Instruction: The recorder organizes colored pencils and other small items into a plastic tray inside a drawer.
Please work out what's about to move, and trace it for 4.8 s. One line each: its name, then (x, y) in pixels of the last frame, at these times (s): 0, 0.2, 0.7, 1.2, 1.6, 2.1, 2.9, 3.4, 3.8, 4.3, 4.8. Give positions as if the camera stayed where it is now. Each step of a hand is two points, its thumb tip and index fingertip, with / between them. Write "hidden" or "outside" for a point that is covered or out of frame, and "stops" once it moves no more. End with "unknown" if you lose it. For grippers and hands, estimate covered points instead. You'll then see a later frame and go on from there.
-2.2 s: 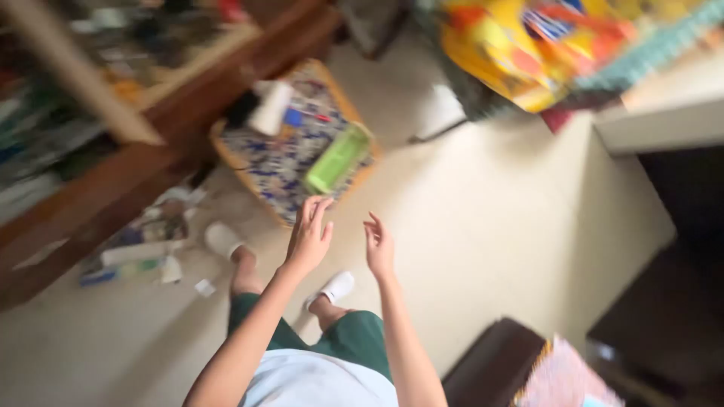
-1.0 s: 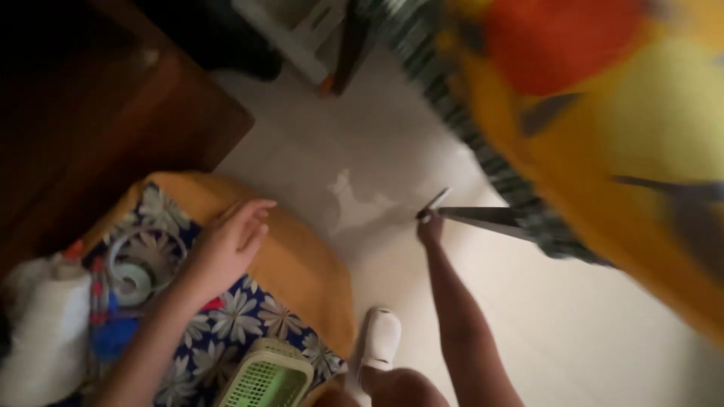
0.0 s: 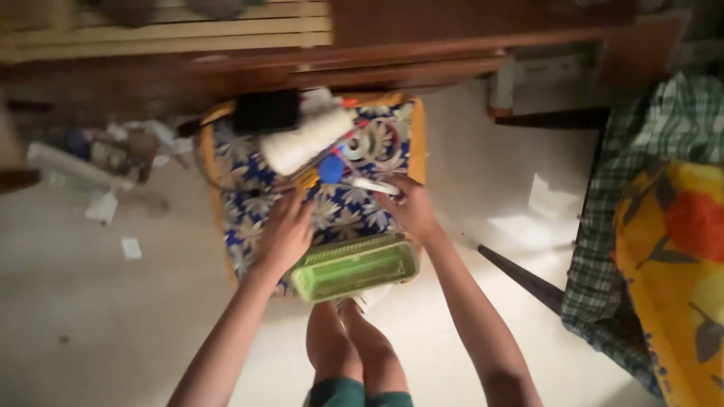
white marker: (376, 187) (334, 205) (322, 193) (293, 207) (295, 245) (355, 197) (371, 186) (385, 183) (351, 208) (227, 286) (171, 293)
red pen: hidden hidden hidden (256, 202) (260, 238) (289, 213) (330, 178) (352, 182) (288, 222) (25, 406) outside
bunch of gray and red pens: (345, 141) (345, 141) (345, 141) (345, 141) (345, 141) (280, 200) (304, 184) (261, 228) (66, 327) outside outside
blue ball-shaped toy: (331, 170) (331, 170) (331, 170) (260, 193) (259, 245) (261, 233) stops
yellow plastic gear: (305, 181) (296, 183) (267, 188) (260, 213) (254, 231) (256, 238) (256, 238) (256, 238) (256, 238) hidden hidden
left hand: (308, 223)/(309, 199) (312, 204)/(311, 179) (275, 190)/(276, 185) (301, 209)/(303, 198) (313, 208)/(311, 182) (319, 193)/(314, 165) (330, 176)/(328, 177) (314, 208)/(313, 196) (260, 244)/(261, 241) (220, 306)/(219, 295) (63, 322)/(79, 321)
right hand: (380, 195)/(385, 181) (359, 202)/(358, 189) (364, 198)/(365, 181) (343, 200)/(321, 174) (347, 243)/(331, 213) (370, 194)/(372, 175) (372, 192)/(378, 191) (392, 191)/(394, 189) (363, 213)/(362, 205) (276, 278)/(269, 276) (212, 297)/(210, 283)

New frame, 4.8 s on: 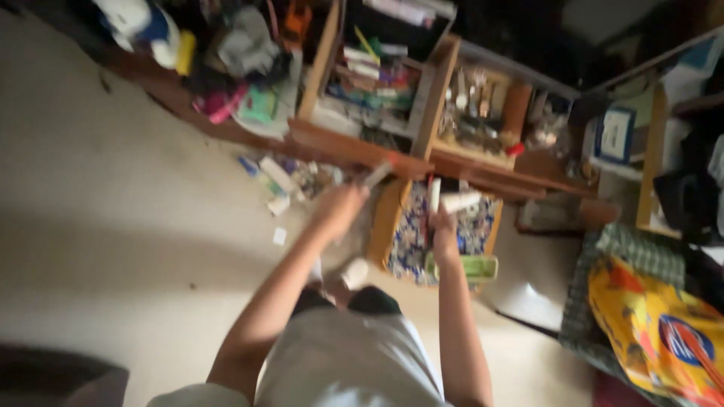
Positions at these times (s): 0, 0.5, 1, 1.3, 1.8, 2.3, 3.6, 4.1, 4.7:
white marker: (434, 197) (446, 170) (443, 105) (445, 39) (405, 23) (417, 11) hidden hidden hidden
red pen: (429, 188) (442, 158) (441, 70) (441, 19) hidden hidden hidden hidden hidden
bunch of gray and red pens: (374, 177) (368, 105) (392, 56) (406, 32) hidden hidden hidden hidden hidden
white hinged case lid: (405, 11) (405, 11) (405, 11) (405, 11) (405, 11) (405, 11) outside (404, 49) (404, 52)
left hand: (367, 193)/(358, 198) (340, 110)/(343, 103) (389, 73)/(389, 69) (407, 43)/(413, 32) (388, 32)/(395, 15) (386, 13)/(371, 2) (376, 16)/outside (352, 100)/(337, 92) (361, 95)/(352, 87)
right hand: (431, 212)/(425, 207) (441, 181)/(437, 177) (440, 111)/(441, 107) (447, 48)/(453, 25) (423, 25)/(417, 3) (457, 72)/(469, 67) (460, 53)/(461, 42) (435, 89)/(439, 81) (418, 101)/(437, 74)

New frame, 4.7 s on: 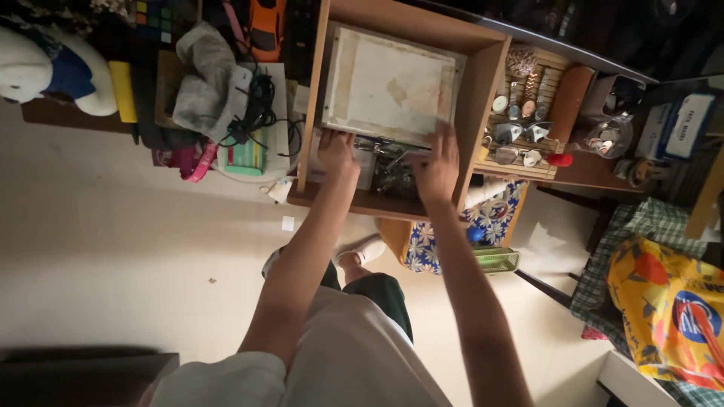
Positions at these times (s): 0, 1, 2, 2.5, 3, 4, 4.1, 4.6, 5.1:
green plastic basket tray: (496, 259) (496, 259) (496, 259) (496, 259) (496, 259) (482, 253) (478, 255) (480, 248) (496, 277)
white hinged case lid: (391, 87) (384, 92) (439, 6) (466, 22) stops
left hand: (345, 130)/(332, 118) (373, 158)/(374, 154) (401, 38)/outside (388, 114)/(406, 83) (497, 237)/(520, 227) (454, 254)/(464, 236) (450, 257)/(460, 238) (457, 248)/(469, 232) (483, 274)/(486, 259)
right hand: (415, 155)/(436, 129) (411, 160)/(404, 154) (404, 152)/(395, 148) (408, 165)/(401, 161) (509, 245)/(509, 236) (452, 262)/(463, 264) (451, 263)/(466, 268) (452, 256)/(460, 253) (474, 287)/(476, 280)

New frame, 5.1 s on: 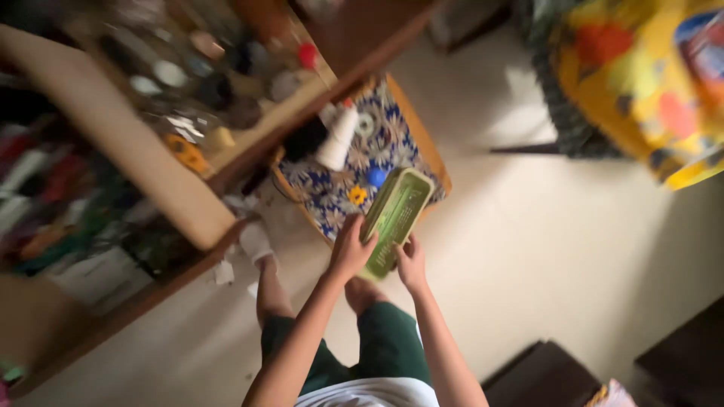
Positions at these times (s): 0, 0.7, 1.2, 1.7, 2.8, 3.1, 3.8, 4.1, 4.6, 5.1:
green plastic basket tray: (394, 220) (186, 289) (107, 313) (113, 300) (80, 294) (79, 297) (109, 284) (125, 283) (76, 299) (109, 293)
bunch of white markers and dark pens: outside outside outside outside (7, 224) (5, 227) outside outside outside outside
left hand: (376, 231)/(365, 213) (117, 345)/(145, 303) outside/(31, 338) outside/(27, 327) outside outside outside outside outside outside
right hand: (394, 242)/(397, 228) (166, 336)/(160, 302) (81, 258)/(80, 244) (74, 232)/(16, 192) (91, 199)/(39, 180) (88, 197)/(39, 185) outside outside outside outside

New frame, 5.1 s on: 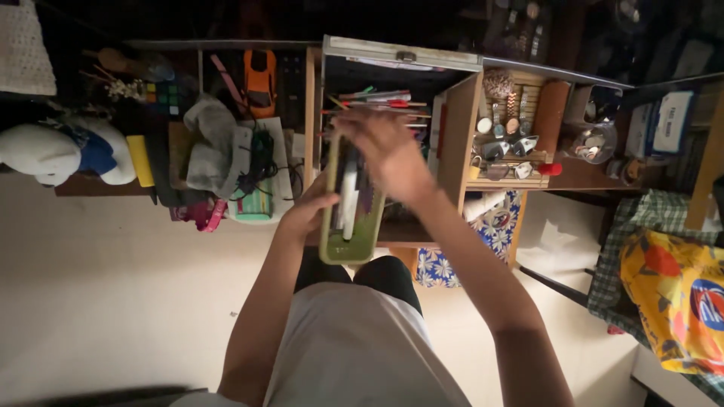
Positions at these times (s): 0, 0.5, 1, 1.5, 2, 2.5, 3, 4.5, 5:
green plastic basket tray: (354, 198) (300, 187) (296, 185) stops
bunch of white markers and dark pens: (351, 194) (301, 193) (298, 188) stops
left hand: (342, 196)/(353, 155) (283, 178)/(300, 178) (275, 173)/(295, 169) (275, 168)/(283, 158) (278, 176)/(286, 162) (279, 175)/(280, 156) stops
right hand: (375, 134)/(338, 120) (434, 120)/(432, 99) (433, 107)/(439, 99) (422, 135)/(426, 134) (422, 144)/(427, 138) (438, 137)/(456, 122) (306, 176)/(307, 162) (331, 136)/(331, 91) (333, 121)/(337, 102)

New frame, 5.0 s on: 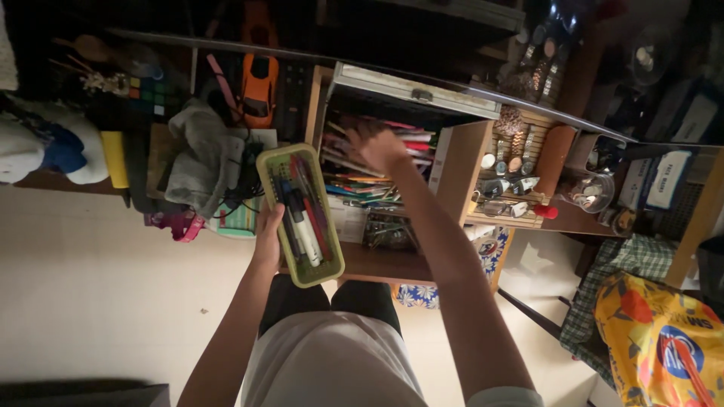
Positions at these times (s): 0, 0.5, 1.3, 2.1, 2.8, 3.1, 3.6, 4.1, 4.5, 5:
green plastic basket tray: (301, 215) (307, 211) (336, 213) (349, 223) (338, 232) (316, 212) (294, 215) (296, 214) (296, 212) (321, 206)
bunch of white markers and dark pens: (301, 224) (306, 220) hidden (339, 245) (325, 250) (307, 241) (290, 244) (291, 245) (290, 242) (317, 237)
handful of yellow, green and red pens: (385, 141) (381, 149) (347, 206) (354, 221) (342, 235) (320, 206) (298, 210) (299, 209) (300, 207) (324, 200)
handful of assorted colored pencils and pens: hidden hidden hidden (393, 184) (393, 184) (393, 184) (393, 184) (367, 172) (370, 176) (369, 203)
left hand: (281, 204)/(285, 187) (289, 201)/(298, 190) (321, 201)/(320, 181) (347, 222)/(339, 195) (345, 226)/(334, 194) (318, 213)/(307, 182) (294, 213)/(281, 189) (293, 211)/(282, 183) (295, 208)/(283, 180) (326, 202)/(310, 170)
right hand: (345, 147)/(352, 128) (361, 149)/(363, 132) (318, 186)/(333, 169) (364, 251)/(362, 236) (339, 195)/(333, 167) (385, 188)/(386, 167) (353, 200)/(353, 154) (355, 187)/(358, 147) (355, 171)/(361, 139) (377, 157)/(386, 124)

